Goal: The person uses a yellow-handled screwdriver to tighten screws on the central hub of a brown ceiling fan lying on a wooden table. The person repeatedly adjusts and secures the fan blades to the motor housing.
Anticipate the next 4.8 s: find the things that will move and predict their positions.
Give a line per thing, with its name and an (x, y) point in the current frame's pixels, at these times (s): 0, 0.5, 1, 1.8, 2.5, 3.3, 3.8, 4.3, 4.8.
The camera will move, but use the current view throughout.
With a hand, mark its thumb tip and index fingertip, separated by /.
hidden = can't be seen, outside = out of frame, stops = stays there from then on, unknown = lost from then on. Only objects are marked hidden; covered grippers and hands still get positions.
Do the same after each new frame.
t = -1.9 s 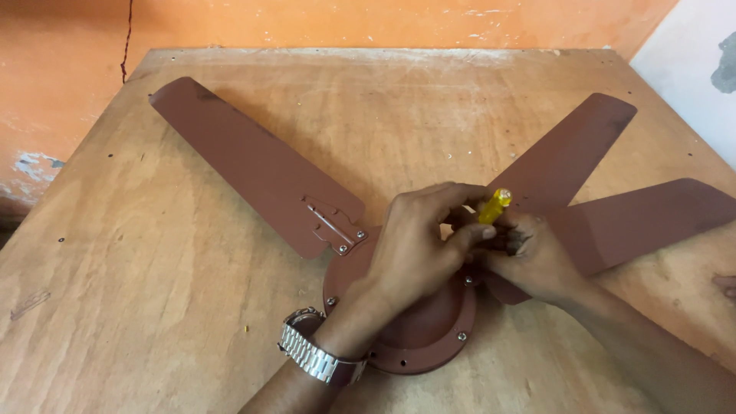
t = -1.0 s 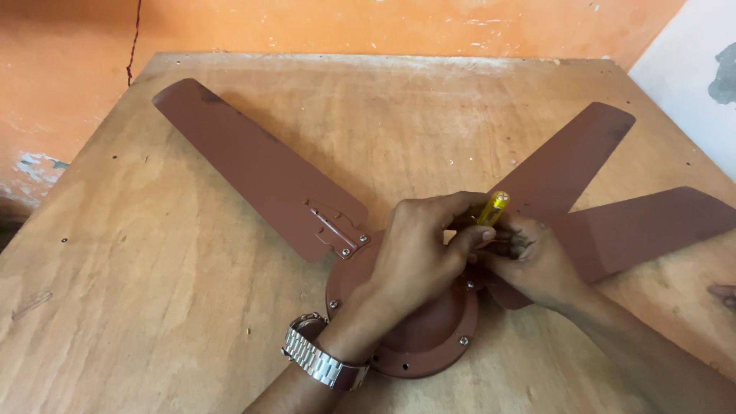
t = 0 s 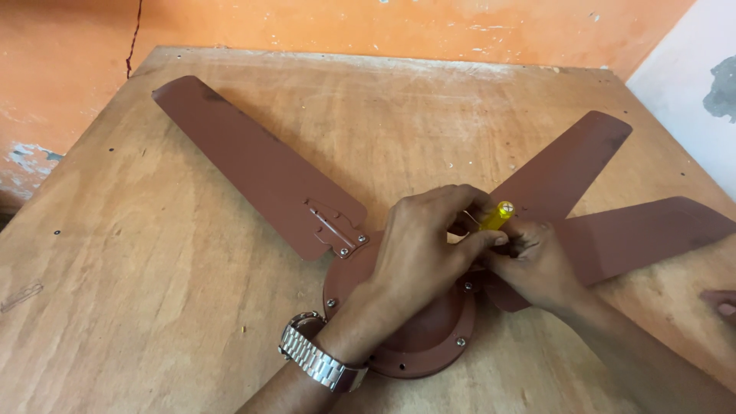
left hand: (499, 237)/(490, 206) (477, 226)/(526, 210) (492, 225)/(521, 188) (463, 222)/(518, 192) (489, 230)/(521, 190) (495, 233)/(507, 195) (483, 231)/(513, 188) (490, 230)/(516, 188) (484, 223)/(520, 190)
right hand: (477, 249)/(467, 240) (474, 257)/(462, 251) (478, 251)/(472, 241) (474, 255)/(466, 242) (475, 258)/(466, 250) (468, 254)/(463, 255) (469, 262)/(461, 257) (469, 263)/(463, 263) (469, 262)/(460, 257)

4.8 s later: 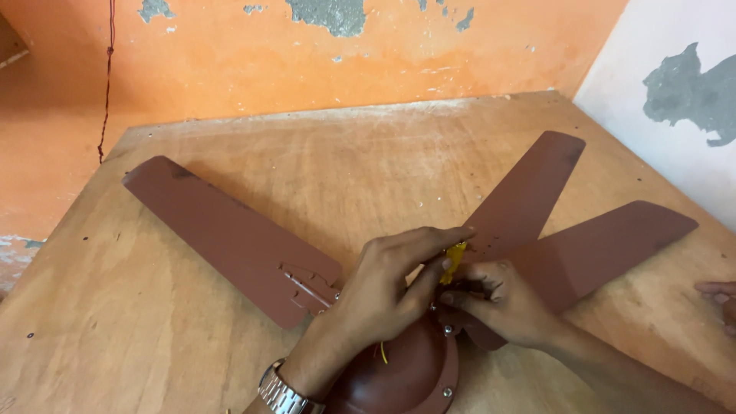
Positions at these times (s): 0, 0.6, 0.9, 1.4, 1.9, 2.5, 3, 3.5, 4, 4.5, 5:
yellow-handled screwdriver: (452, 261) (452, 253) (454, 253) (454, 253) (449, 249) (448, 254) (449, 253) (446, 256) (446, 249) (445, 247) (443, 253)
left hand: (443, 265)/(470, 228) (454, 261)/(464, 228) (450, 262)/(473, 224) (450, 262)/(468, 231) (451, 258)/(465, 228) (461, 268)/(459, 232) (456, 262)/(454, 233) (455, 267)/(450, 239) (449, 259)/(453, 231) (446, 256)/(454, 228) (452, 264)/(461, 231)
right hand: (445, 297)/(435, 292) (446, 295)/(437, 283) (448, 290)/(440, 285) (444, 289)/(436, 286) (446, 292)/(439, 278) (446, 289)/(432, 267) (441, 290)/(434, 285) (442, 289)/(430, 272) (438, 286)/(430, 279) stops

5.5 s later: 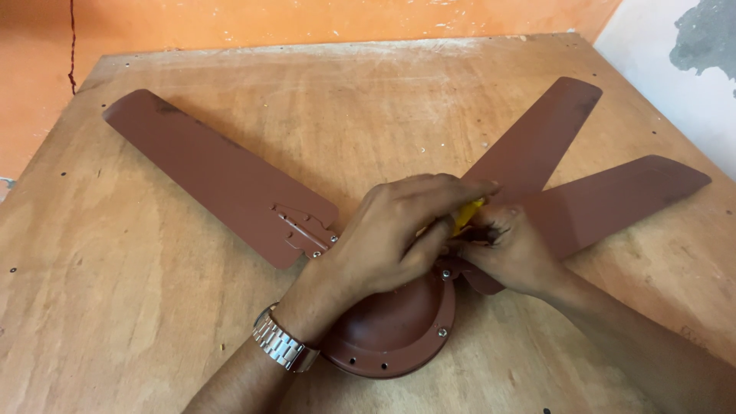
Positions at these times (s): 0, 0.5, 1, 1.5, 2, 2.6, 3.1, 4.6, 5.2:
yellow-handled screwdriver: (465, 216) (472, 211) (465, 205) (465, 201) hidden hidden (462, 228) (471, 216) (478, 212)
left hand: (441, 220)/(493, 183) (445, 226)/(499, 185) (443, 217)/(486, 170) (462, 209)/(488, 175) (460, 229)/(490, 204) (465, 221)/(484, 199) (481, 236)/(486, 218) (457, 223)/(479, 200) (452, 228)/(496, 191)
right hand: (449, 241)/(443, 237) (456, 241)/(446, 236) (452, 242)/(441, 234) (449, 242)/(441, 230) (448, 239)/(462, 236) (451, 240)/(461, 242) (452, 242)/(454, 230) (456, 230)/(454, 231) (464, 231)/(460, 231)

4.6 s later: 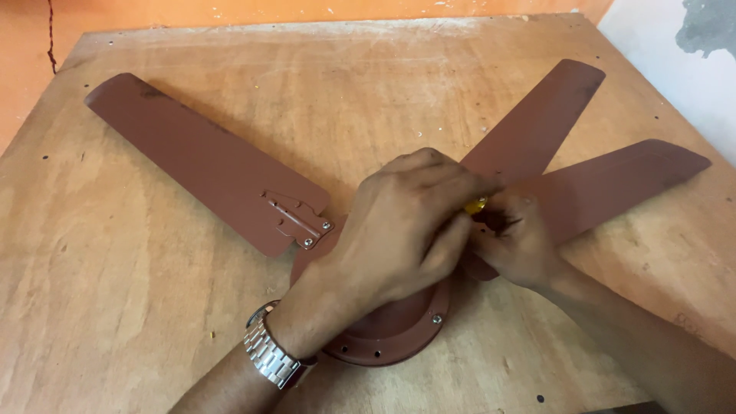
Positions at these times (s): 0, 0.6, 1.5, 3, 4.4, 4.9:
yellow-handled screwdriver: (474, 207) (482, 204) hidden (465, 200) (452, 206) (435, 194)
left hand: (460, 215)/(484, 191) (454, 220)/(502, 182) (466, 204)/(495, 162) (443, 206)/(478, 179) (447, 219)/(486, 178) (461, 193)/(467, 167)
right hand: (456, 221)/(455, 222) (464, 222)/(461, 221) (454, 223)/(464, 221) (466, 222)/(459, 218) (461, 221)/(454, 216) (450, 219)/(434, 205)

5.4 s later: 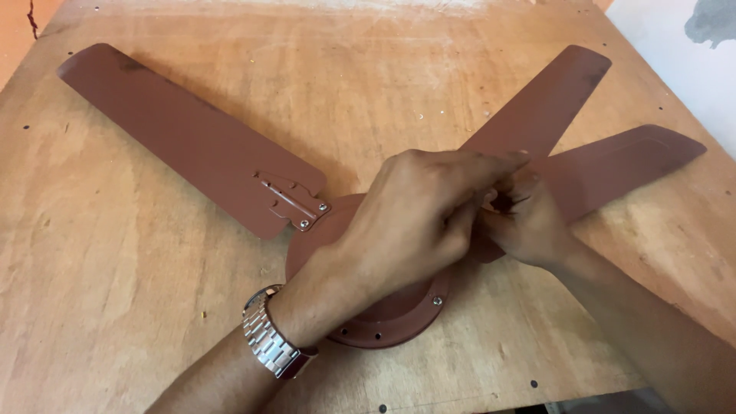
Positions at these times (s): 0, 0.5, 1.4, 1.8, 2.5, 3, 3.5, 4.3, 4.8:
yellow-handled screwdriver: hidden hidden (456, 165) (462, 187) (470, 175) (465, 170) (465, 178) (466, 184) (467, 187)
left hand: (466, 200)/(520, 157) (442, 205)/(507, 163) (457, 173)/(471, 149) (442, 187)/(490, 150) (465, 186)/(481, 151) (466, 183)/(479, 139) (468, 189)/(478, 146) (471, 202)/(482, 149) (459, 208)/(482, 151)
right hand: (473, 205)/(480, 207) (456, 202)/(457, 196) (447, 214)/(443, 172) (448, 216)/(438, 197) (451, 213)/(443, 198) (450, 212)/(440, 190) (451, 220)/(441, 201) (456, 214)/(442, 208) (457, 217)/(442, 213)

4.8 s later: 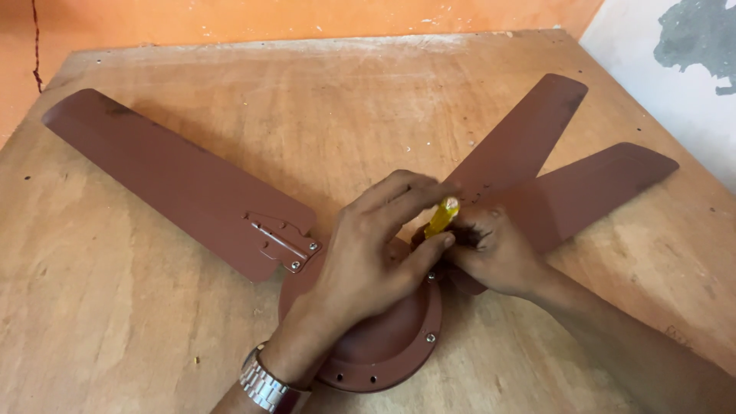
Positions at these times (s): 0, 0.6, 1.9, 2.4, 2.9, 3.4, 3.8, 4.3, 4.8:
yellow-handled screwdriver: (440, 220) (434, 210) (436, 205) (437, 204) (429, 208) (427, 197) (420, 198) (432, 200) (430, 200)
left hand: (435, 240)/(452, 185) (427, 229)/(444, 171) (428, 222)/(435, 176) (422, 221)/(434, 177) (433, 224)/(436, 176) (426, 213)/(427, 181) (425, 219)/(431, 167) (427, 215)/(435, 173) (423, 214)/(433, 174)
right hand: (441, 243)/(426, 241) (437, 243)/(427, 236) (430, 244)/(423, 238) (425, 243)/(421, 236) (426, 240)/(417, 224) (427, 240)/(416, 222) (428, 235)/(415, 229) (429, 239)/(419, 232) (427, 241)/(417, 232)

